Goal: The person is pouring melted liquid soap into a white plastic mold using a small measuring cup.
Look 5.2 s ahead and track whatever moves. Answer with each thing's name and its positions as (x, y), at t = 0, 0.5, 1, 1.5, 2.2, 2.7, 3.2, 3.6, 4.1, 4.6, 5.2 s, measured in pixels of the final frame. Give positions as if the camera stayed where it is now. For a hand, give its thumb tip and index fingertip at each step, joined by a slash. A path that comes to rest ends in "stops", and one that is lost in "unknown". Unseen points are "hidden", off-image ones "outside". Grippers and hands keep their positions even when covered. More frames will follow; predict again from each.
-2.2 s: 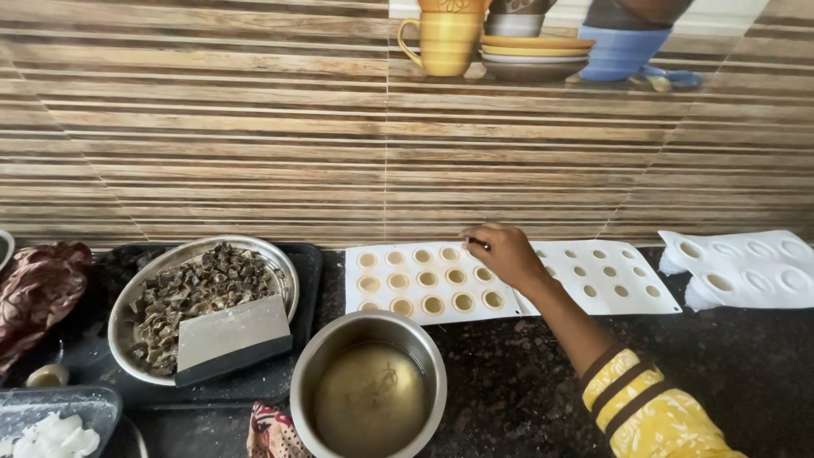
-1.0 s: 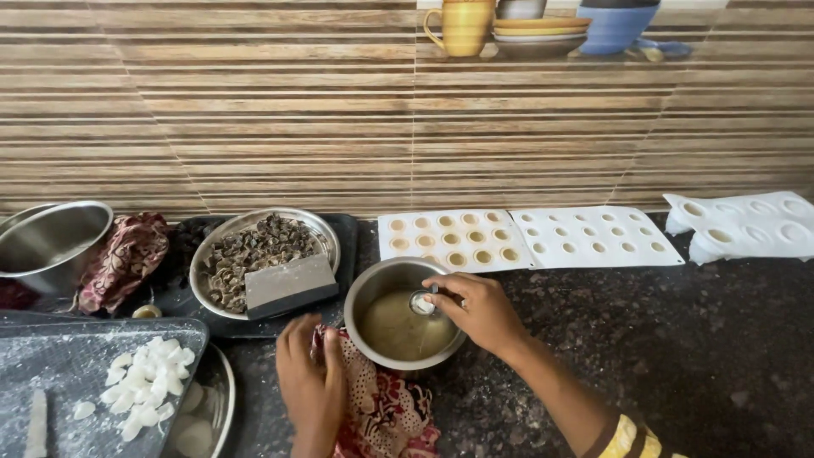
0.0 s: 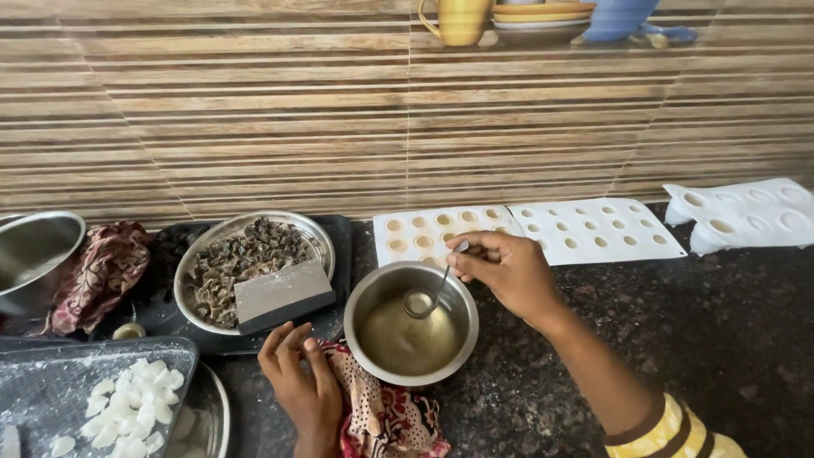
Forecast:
small steel measuring ladle: (432, 295) (461, 223) (476, 193) (475, 196) (464, 203) (439, 208) (462, 212) (461, 214) (460, 218) (414, 307) (415, 310)
left hand: (308, 341)/(304, 330) (303, 340)/(297, 333) (298, 351)/(292, 348) (296, 355)/(284, 350) (298, 355)/(281, 351) (296, 356)/(279, 350) (298, 355)/(284, 348) (301, 352)/(291, 346) (302, 347)/(300, 338) stops
right hand: (455, 260)/(451, 247) (481, 183)/(478, 174) (483, 167)/(483, 161) (472, 176)/(474, 168) (454, 196)/(454, 187) (437, 214)/(436, 204) (426, 236)/(426, 240) (434, 210)/(438, 211) (492, 199)/(489, 189) (420, 309)/(411, 291) (423, 315)/(414, 298)

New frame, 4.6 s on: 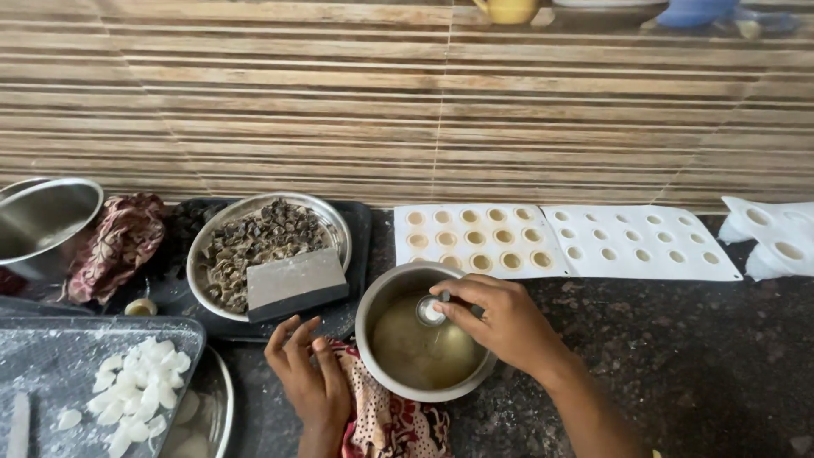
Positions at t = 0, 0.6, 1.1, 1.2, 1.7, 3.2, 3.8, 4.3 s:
small steel measuring ladle: (435, 308) (435, 310) (440, 303) (444, 298) (493, 203) (483, 192) (509, 193) (500, 199)
right hand: (442, 311)/(432, 289) (443, 316)/(436, 297) (469, 277)/(463, 262) (472, 266)/(466, 252) (516, 162)/(514, 154) (477, 170)/(477, 164) (510, 176)/(510, 169) (496, 195)/(496, 186)

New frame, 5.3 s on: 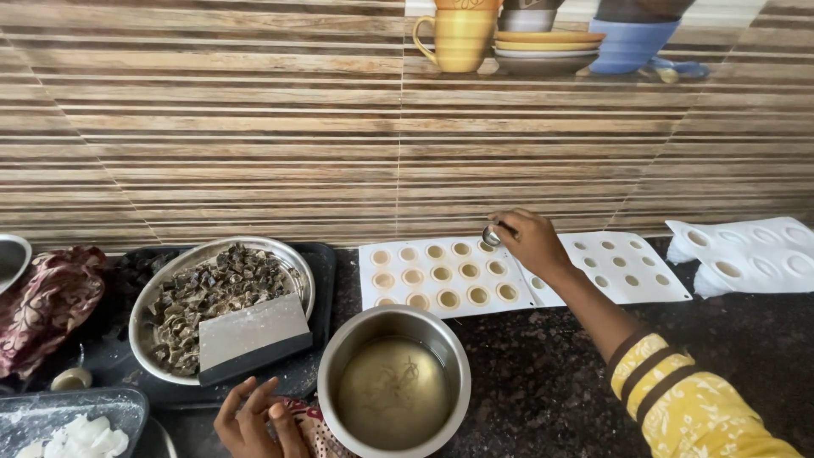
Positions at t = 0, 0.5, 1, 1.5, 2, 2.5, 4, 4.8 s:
small steel measuring ladle: (491, 234) (490, 248) (510, 228) (424, 330) (407, 346) (414, 348) (455, 326) (469, 319)
left hand: (272, 399)/(262, 391) (272, 397)/(266, 389) (276, 397)/(269, 382) (277, 397)/(271, 383) stops
right hand: (492, 229)/(493, 219) (483, 287)/(476, 276) (535, 222)/(536, 212) (462, 307)/(454, 297) (417, 358)/(408, 342) (427, 340)/(421, 326) (484, 306)/(479, 289) (495, 294)/(490, 276)

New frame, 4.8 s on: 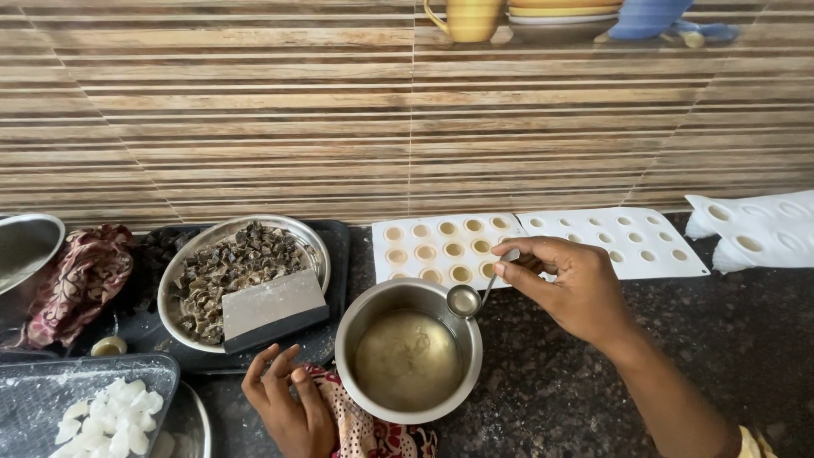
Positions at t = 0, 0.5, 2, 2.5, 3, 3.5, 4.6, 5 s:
small steel measuring ladle: (478, 295) (485, 274) (496, 206) (450, 211) (429, 213) (423, 217) (444, 231) (409, 335)
right hand: (504, 271)/(500, 253) (515, 240)/(511, 229) (510, 178)/(510, 175) (459, 186)/(458, 178) (431, 209)/(430, 197) (427, 236)/(419, 224) (498, 217)/(497, 201) (443, 326)/(438, 309)

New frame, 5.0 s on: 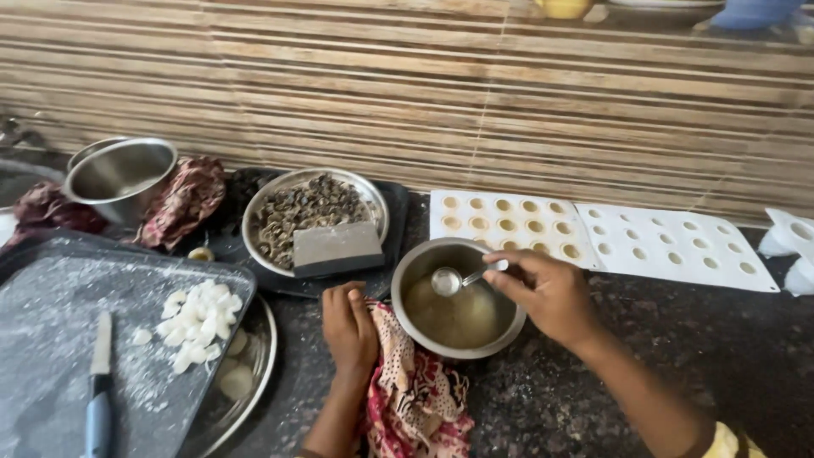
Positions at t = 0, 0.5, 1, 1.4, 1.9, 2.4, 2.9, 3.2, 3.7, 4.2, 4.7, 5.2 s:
small steel measuring ladle: (462, 279) (445, 289) (447, 298) (462, 262) (489, 186) (490, 180) (482, 182) (480, 183) (488, 180) (482, 200) (485, 214) (496, 222)
left hand: (353, 290)/(358, 284) (356, 295)/(362, 295) (351, 294)/(358, 291) (358, 286)/(363, 282) (342, 284)/(346, 278) (342, 297)/(343, 294) (338, 294)/(341, 291) (337, 294)/(342, 293) (336, 293)/(341, 289) (338, 289)/(348, 285) stops
right hand: (495, 275)/(492, 260) (465, 302)/(461, 284) (468, 277)/(467, 265) (495, 223)/(494, 211) (513, 145)/(512, 141) (499, 154)/(502, 150) (481, 159)/(483, 152) (476, 160)/(477, 152) (497, 154)/(499, 149) (492, 190)/(493, 179) (499, 240)/(497, 228) (530, 263)/(526, 253)

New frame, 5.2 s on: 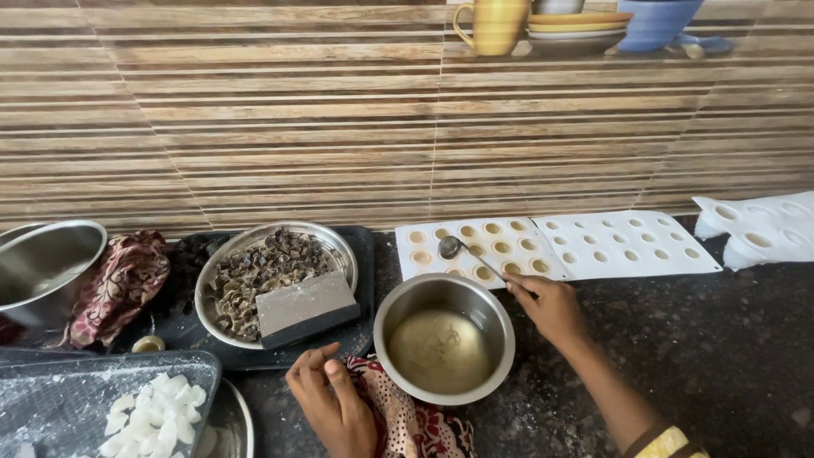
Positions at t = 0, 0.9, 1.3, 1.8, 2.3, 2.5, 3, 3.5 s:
small steel measuring ladle: (468, 253) (472, 254) (474, 241) (458, 319) (466, 333) (468, 336) (488, 310) (481, 220)
red and cream dotted cloth: (404, 417) (421, 439) (426, 448) outside (438, 453) (436, 449) (413, 435) (386, 395)
left hand: (329, 360)/(334, 351) (385, 400)/(371, 417) (383, 405)/(377, 398) (414, 387)/(393, 397) (411, 374)/(409, 383) (408, 371)/(409, 380) (383, 369)/(387, 383) (373, 377)/(376, 385)
right hand: (508, 289)/(502, 279) (514, 291)/(514, 282) (529, 272)/(527, 262) (488, 313)/(484, 305) (485, 314)/(482, 305) (485, 309)/(482, 300) (513, 250)/(510, 245) (493, 171)/(493, 166)

